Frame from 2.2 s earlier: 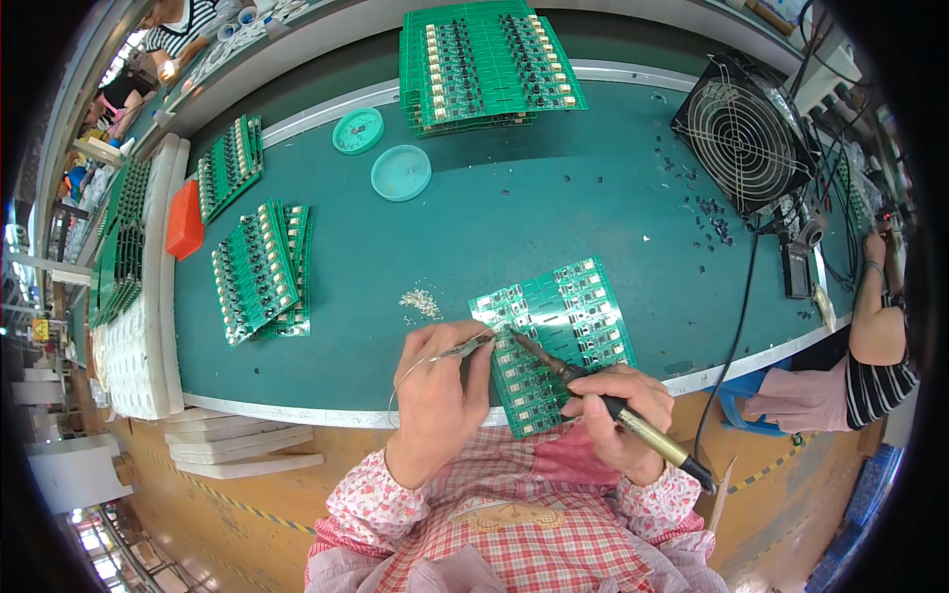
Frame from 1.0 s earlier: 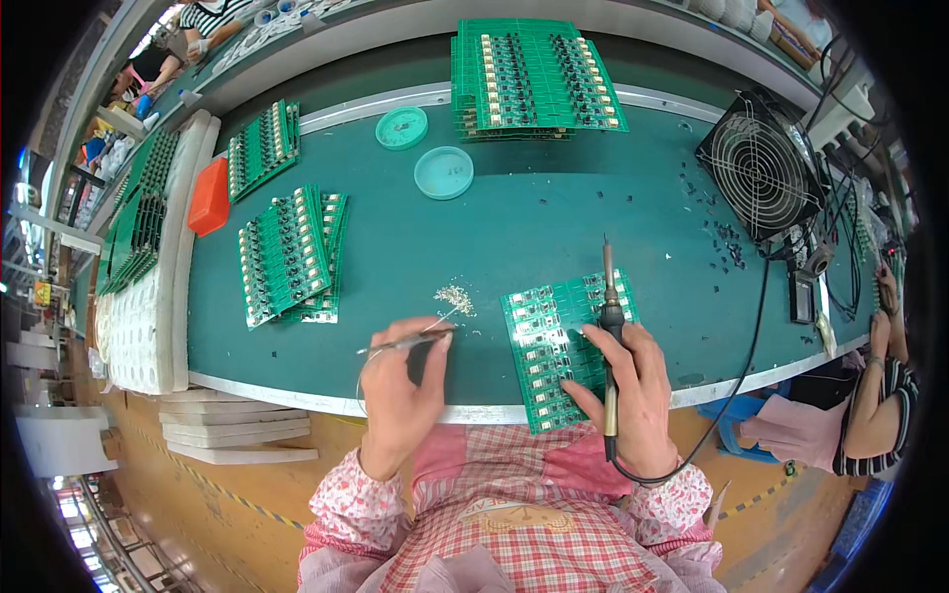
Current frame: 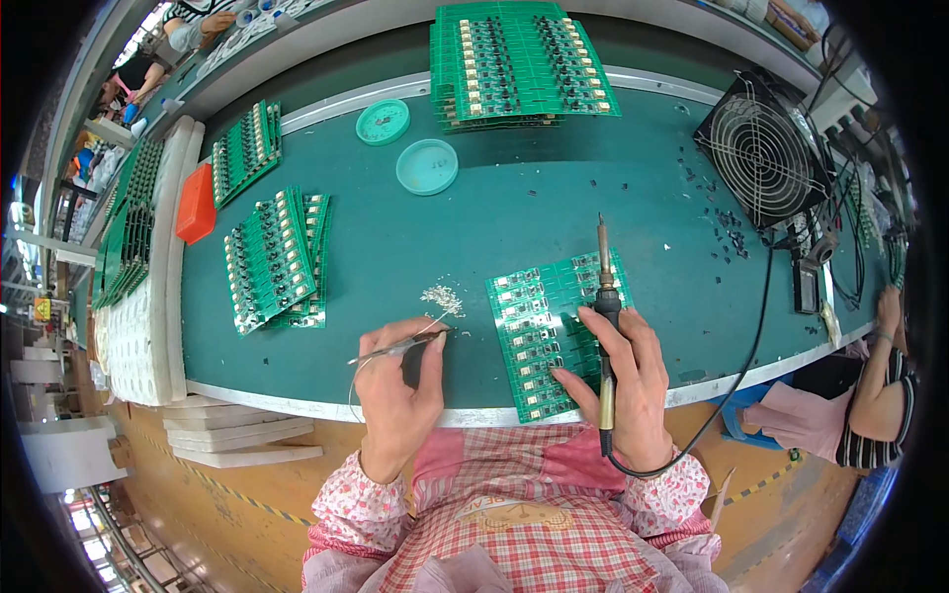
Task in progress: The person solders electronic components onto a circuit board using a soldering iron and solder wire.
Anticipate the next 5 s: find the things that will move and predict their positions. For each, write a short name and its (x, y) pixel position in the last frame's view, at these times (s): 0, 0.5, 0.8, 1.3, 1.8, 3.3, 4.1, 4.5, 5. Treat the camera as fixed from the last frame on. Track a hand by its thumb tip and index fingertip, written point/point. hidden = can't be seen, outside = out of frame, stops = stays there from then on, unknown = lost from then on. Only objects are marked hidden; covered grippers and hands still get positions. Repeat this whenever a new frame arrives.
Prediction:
soldering iron: (607, 332) (624, 340) (625, 340) (640, 398) (632, 399) (615, 411) (635, 398) stops
metal tweezers: (397, 347) (461, 348) (463, 348) (463, 348) hidden (464, 343) (417, 354) (429, 357) (414, 351)
solder wire: (375, 353) (426, 357) (429, 358) (428, 357) hidden (433, 351) (399, 360) (408, 363) (392, 359)
left hand: (434, 342)/(434, 332) (493, 350)/(495, 338) stops
right hand: (566, 374)/(588, 313) (577, 373)/(609, 319) (578, 374)/(610, 323) (617, 407)/(629, 386) (612, 414)/(624, 391) (575, 406)/(588, 391) (613, 392)/(618, 380) stops

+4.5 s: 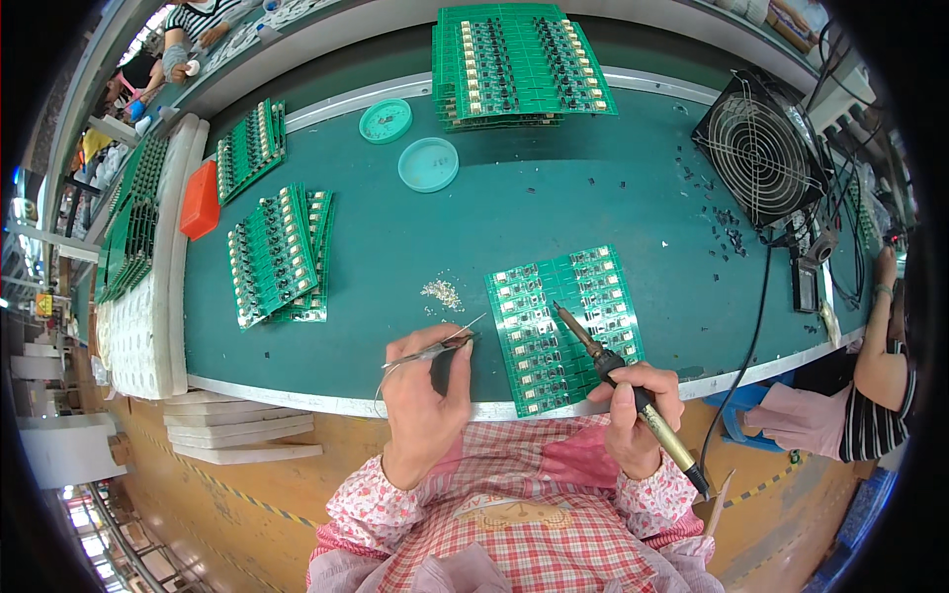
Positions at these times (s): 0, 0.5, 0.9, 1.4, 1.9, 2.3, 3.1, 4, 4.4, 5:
soldering iron: (633, 394) (633, 395) (632, 395) (632, 395) (632, 396) (634, 397) (635, 402) (632, 418) (628, 418) (615, 410)
metal tweezers: (429, 351) (414, 345) (421, 345) (418, 344) (418, 346) (460, 359) stops
solder wire: (408, 357) (392, 353) (397, 354) (397, 351) (398, 353) (431, 367) stops
left hand: (458, 348)/(456, 339) (449, 346)/(445, 333) (448, 340)/(451, 330) (451, 342)/(449, 329) (450, 341)/(453, 331) (492, 356)/(492, 342) (495, 357)/(499, 342) stops
right hand: (605, 388)/(620, 373) (606, 386)/(619, 374) (613, 386)/(621, 374) (606, 387)/(620, 374) (606, 387)/(619, 374) (615, 388)/(619, 377) (614, 400)/(623, 387) (610, 425)/(621, 409) (602, 417)/(612, 404) (580, 401)/(589, 392)

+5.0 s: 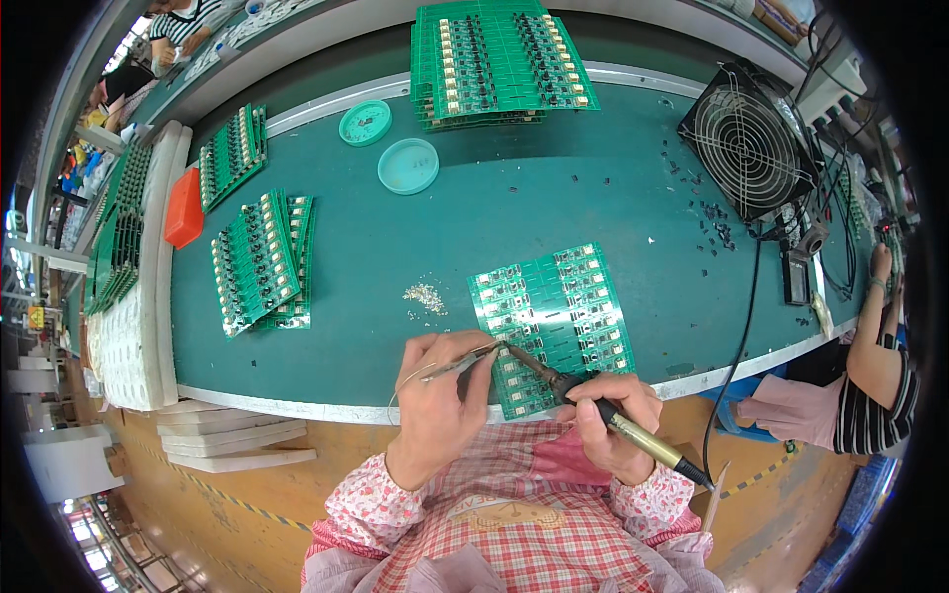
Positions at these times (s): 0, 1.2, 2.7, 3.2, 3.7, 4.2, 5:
soldering iron: (605, 411) (585, 332) (596, 338) (598, 339) (601, 340) (613, 374) (623, 402)
metal tweezers: (452, 365) (398, 349) (409, 350) (443, 360) (447, 347) stops
solder wire: (420, 371) (377, 357) (384, 360) (416, 367) (417, 357) stops
green circuit board panel: (552, 329) (544, 307) stops
left hand: (484, 359)/(487, 345) (430, 347)/(431, 336) (437, 347)/(441, 339) (476, 358)/(478, 345) (478, 347)/(482, 335) stops
right hand: (569, 402)/(578, 393) (549, 368)/(568, 312) (562, 367)/(581, 320) unknown

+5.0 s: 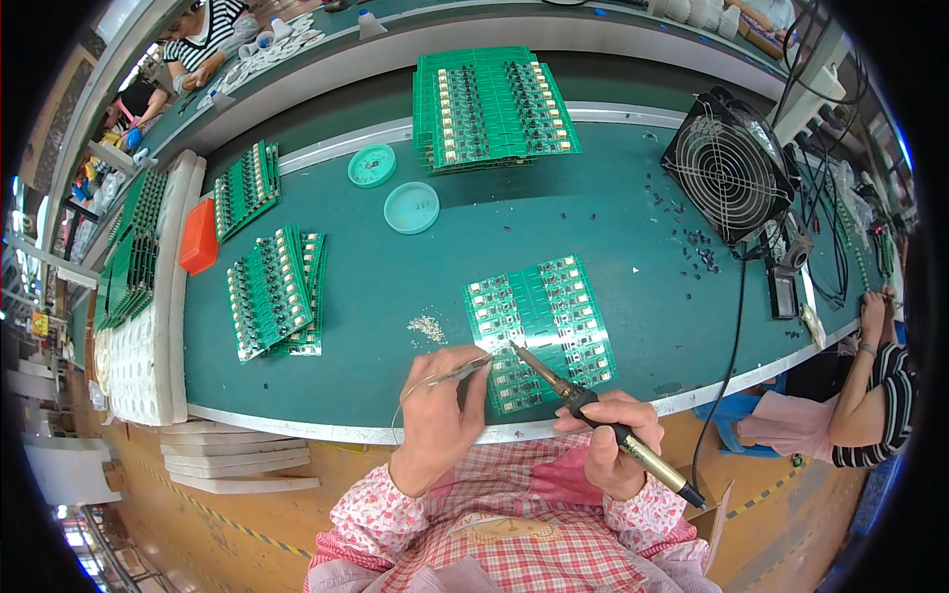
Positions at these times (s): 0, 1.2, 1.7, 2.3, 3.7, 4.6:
metal tweezers: (449, 375) (452, 375) (450, 367) (407, 367) (409, 376) (448, 386)
solder wire: (420, 382) (421, 384) (419, 378) (385, 379) (386, 387) (421, 393)
left hand: (479, 371)/(480, 360) (480, 371)/(482, 365) (479, 366)/(482, 357) (441, 367)/(438, 358) (436, 371)/(435, 369) (478, 384)/(481, 373)
right hand: (579, 431)/(586, 411) (552, 411)/(556, 403) (575, 407)/(576, 397) (588, 404)/(589, 394) (588, 406)/(587, 398) (580, 407)/(581, 398)

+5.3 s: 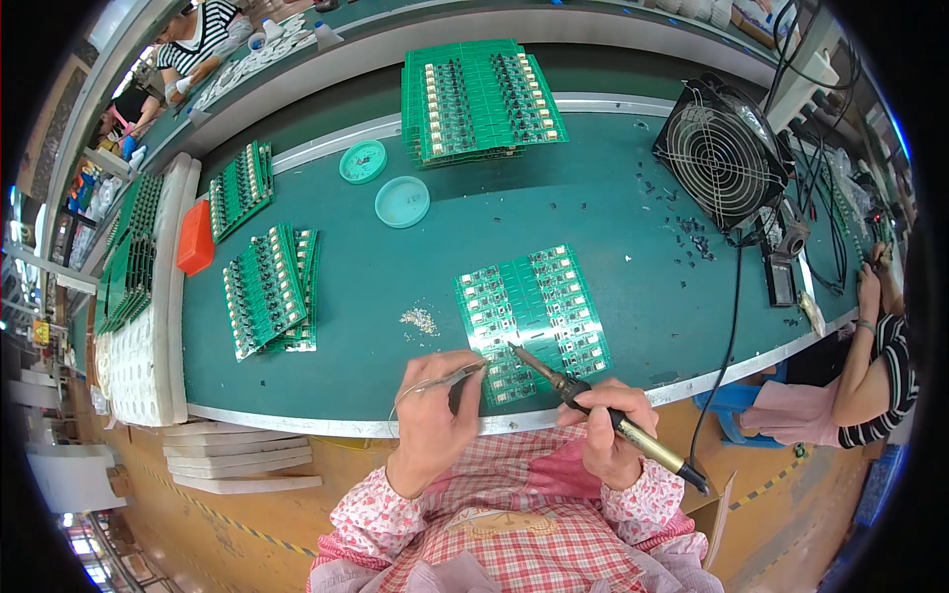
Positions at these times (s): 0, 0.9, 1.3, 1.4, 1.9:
soldering iron: (608, 415) (603, 421) (599, 418) (594, 417) (584, 428)
right hand: (577, 409)/(579, 399) (575, 422)/(577, 409) (567, 404)/(566, 399) (563, 404)/(562, 400) (545, 418)/(549, 408)

